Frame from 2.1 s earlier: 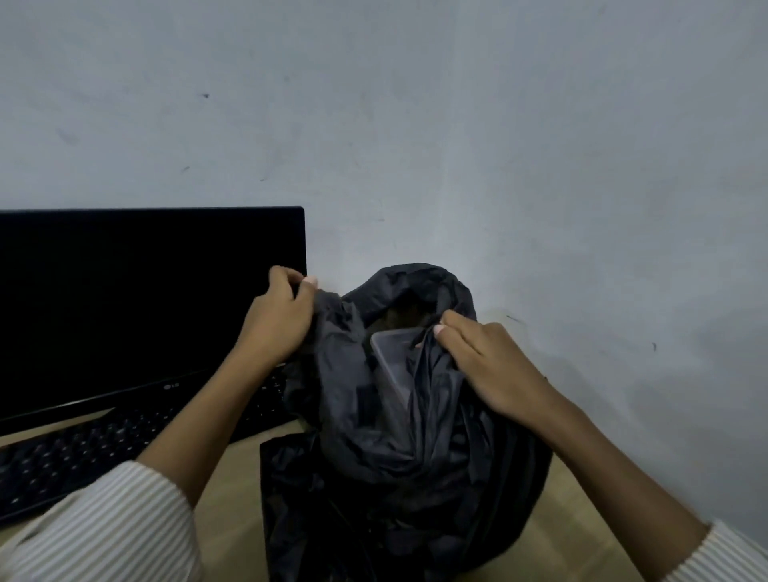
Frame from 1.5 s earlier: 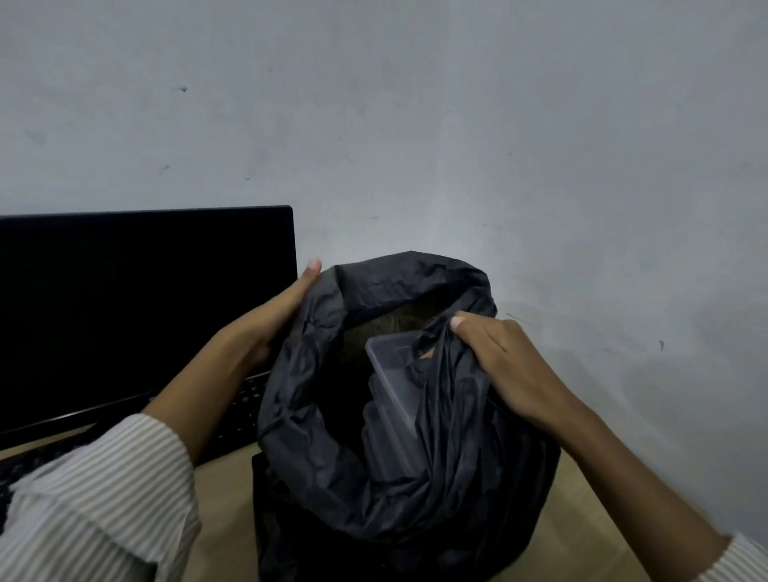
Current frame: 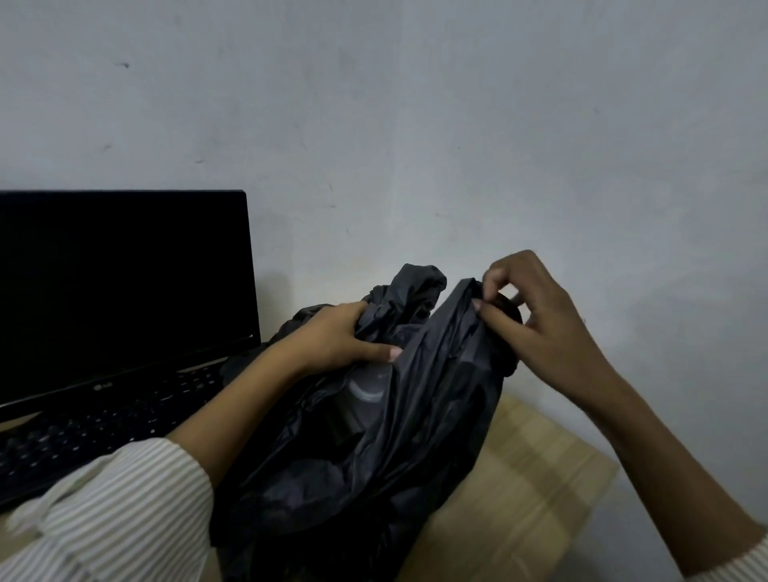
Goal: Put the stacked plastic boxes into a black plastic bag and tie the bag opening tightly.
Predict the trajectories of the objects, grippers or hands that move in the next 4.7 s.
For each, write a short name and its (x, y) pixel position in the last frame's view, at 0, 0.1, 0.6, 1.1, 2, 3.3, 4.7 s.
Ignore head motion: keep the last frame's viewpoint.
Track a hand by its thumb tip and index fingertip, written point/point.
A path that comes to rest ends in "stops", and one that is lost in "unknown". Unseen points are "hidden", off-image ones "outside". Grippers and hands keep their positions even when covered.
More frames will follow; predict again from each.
black plastic bag: (360, 438) (359, 442) (364, 445) (371, 431) (350, 416) (340, 409) (345, 410)
left hand: (402, 350)/(388, 333) (404, 350)/(389, 333) (395, 351)/(385, 334) (405, 337)/(390, 326) (345, 212)/(250, 168) (399, 242)/(414, 271) (383, 240)/(380, 255)
right hand: (481, 304)/(483, 299) (489, 329)/(462, 312) (506, 300)/(496, 303) (517, 195)/(499, 206) (377, 343)/(394, 249) (374, 285)/(375, 238) (398, 278)/(406, 285)

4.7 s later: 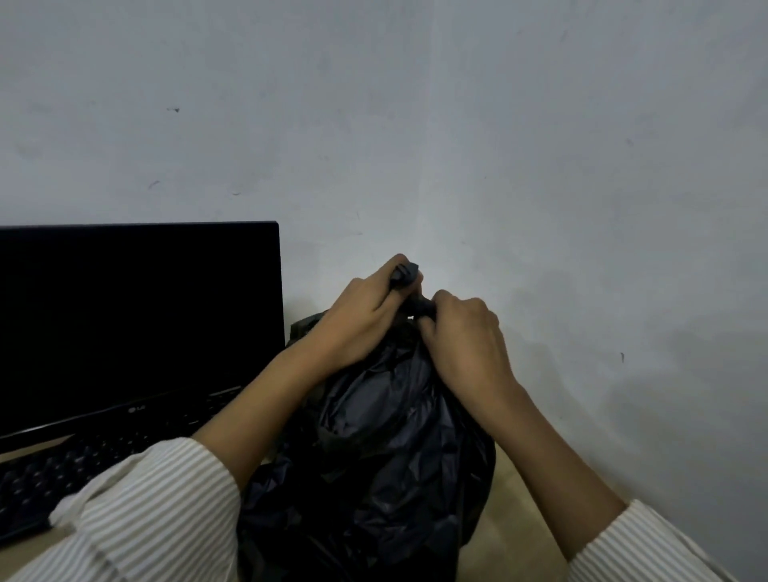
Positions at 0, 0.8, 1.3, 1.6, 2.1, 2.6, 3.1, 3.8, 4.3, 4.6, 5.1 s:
black plastic bag: (374, 450) (376, 449) (375, 446) (376, 451) (368, 463) (355, 469) (313, 486) (326, 473) (320, 468) (324, 458) (319, 467)
left hand: (415, 277)/(412, 291) (410, 308)/(393, 311) (386, 305)/(359, 310) (334, 343)/(300, 352) (291, 365)/(264, 378) (295, 388)/(262, 329) (307, 391)/(284, 334) (320, 399)/(321, 358) (311, 379)/(298, 336) (215, 454)/(161, 424) (272, 501)/(200, 447)
right hand: (428, 313)/(436, 320) (427, 328)/(405, 304) (452, 288)/(445, 277) (484, 325)/(480, 312) (501, 350)/(523, 340) (449, 334)/(443, 327) (412, 359)/(395, 369) (425, 352)/(387, 377) (393, 372)/(378, 359) (386, 364)/(378, 355) (370, 382)/(378, 356)

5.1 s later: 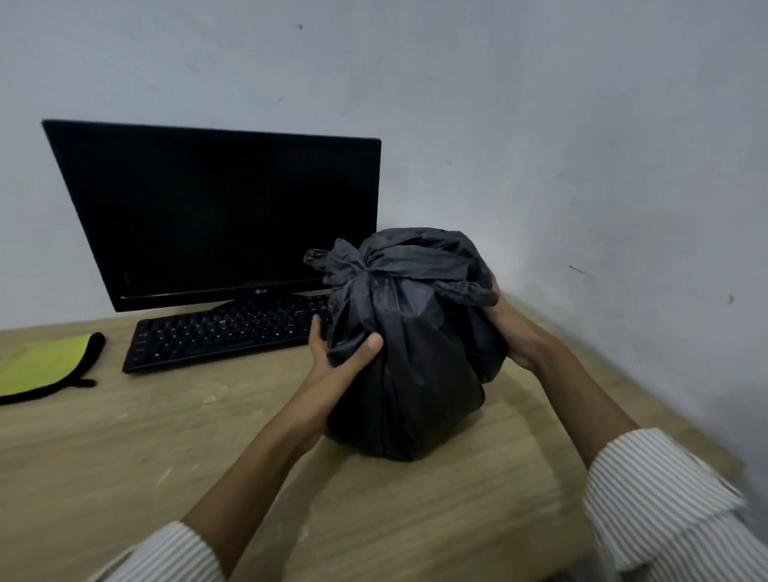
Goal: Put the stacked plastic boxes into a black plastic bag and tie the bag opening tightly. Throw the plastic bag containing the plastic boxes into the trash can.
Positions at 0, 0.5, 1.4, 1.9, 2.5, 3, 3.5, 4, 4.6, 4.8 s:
black plastic bag: (408, 341) (377, 341) outside hidden hidden outside outside outside stops
left hand: (378, 343)/(317, 311) (324, 325)/(313, 307) unknown
right hand: (457, 279)/(463, 266) (436, 303)/(424, 284) unknown

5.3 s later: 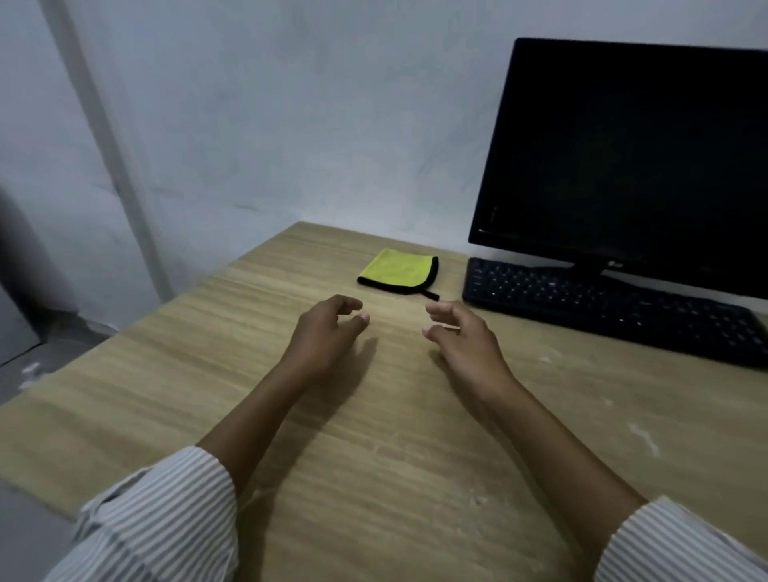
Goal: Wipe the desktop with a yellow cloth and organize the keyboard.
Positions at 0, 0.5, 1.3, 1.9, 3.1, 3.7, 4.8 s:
yellow cloth with black trim: (400, 271) (400, 271) (408, 279) (385, 293) (371, 306) (388, 309) (394, 340)
left hand: (365, 313)/(360, 302) (367, 291)/(362, 277) (359, 276)/(360, 272) (355, 277)/(358, 274) (326, 286)/(322, 275) (342, 287)/(339, 276) (348, 294)/(347, 285)
right hand: (429, 324)/(425, 304) (402, 271)/(401, 260) (378, 275)/(389, 264) (354, 292)/(356, 271) (338, 308)/(337, 284) (359, 312)/(359, 286) (365, 339)/(359, 308)

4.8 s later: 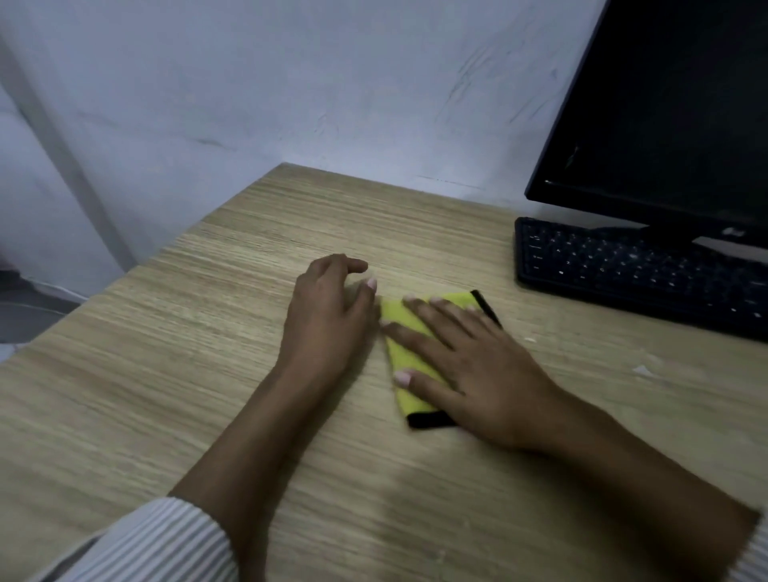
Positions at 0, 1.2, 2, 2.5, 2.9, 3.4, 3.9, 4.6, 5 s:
yellow cloth with black trim: (446, 358) (492, 337) (517, 469) (517, 379) (567, 360) (567, 361) (564, 359) (671, 444) (592, 405)
left hand: (368, 280)/(363, 263) (422, 345)/(412, 321) (424, 347)/(419, 332) (518, 337)/(510, 306) (635, 371)/(602, 324) (641, 382)/(615, 332) (629, 371)/(594, 324) (752, 493)/(700, 404) (686, 450)/(626, 367)
right hand: (402, 356)/(386, 301) (430, 342)/(425, 293) (481, 488)/(445, 390) (526, 332)/(500, 302) (690, 384)/(674, 353) (703, 412)/(673, 386) (728, 422)/(696, 385) (741, 426)/(709, 383) (753, 447)/(716, 395)

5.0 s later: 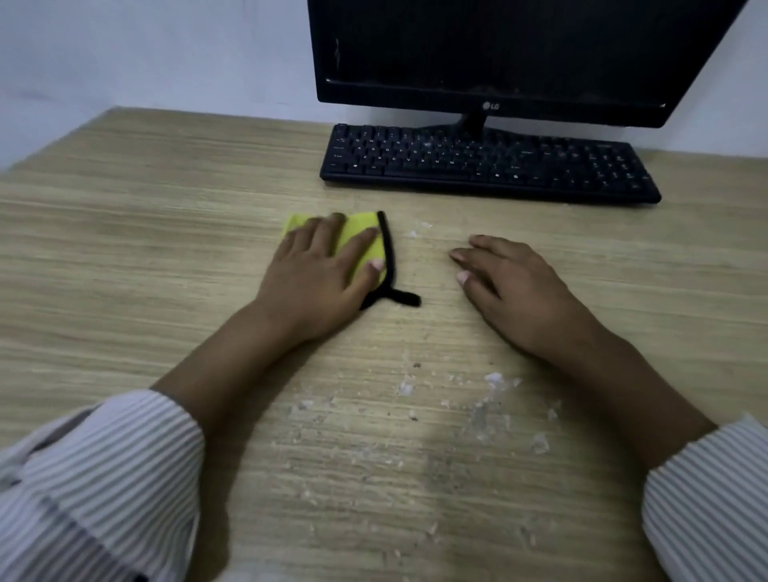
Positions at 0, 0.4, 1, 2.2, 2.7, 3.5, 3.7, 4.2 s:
yellow cloth with black trim: (335, 260) (313, 291) (428, 269) (485, 238) (532, 263) (546, 268) (604, 294) (634, 322)
left hand: (385, 274)/(381, 231) (367, 296)/(363, 249) (485, 280)/(473, 238) (505, 201)/(495, 187) (449, 191)/(459, 187) (477, 214)/(477, 206) (484, 220)/(482, 210) (527, 248)/(522, 232)
right hand: (461, 270)/(452, 241) (472, 292)/(460, 262) (528, 291)/(513, 273) (565, 258)/(550, 249) (480, 255)/(476, 220) (490, 258)/(483, 222) (554, 287)/(535, 244) (585, 304)/(569, 257)

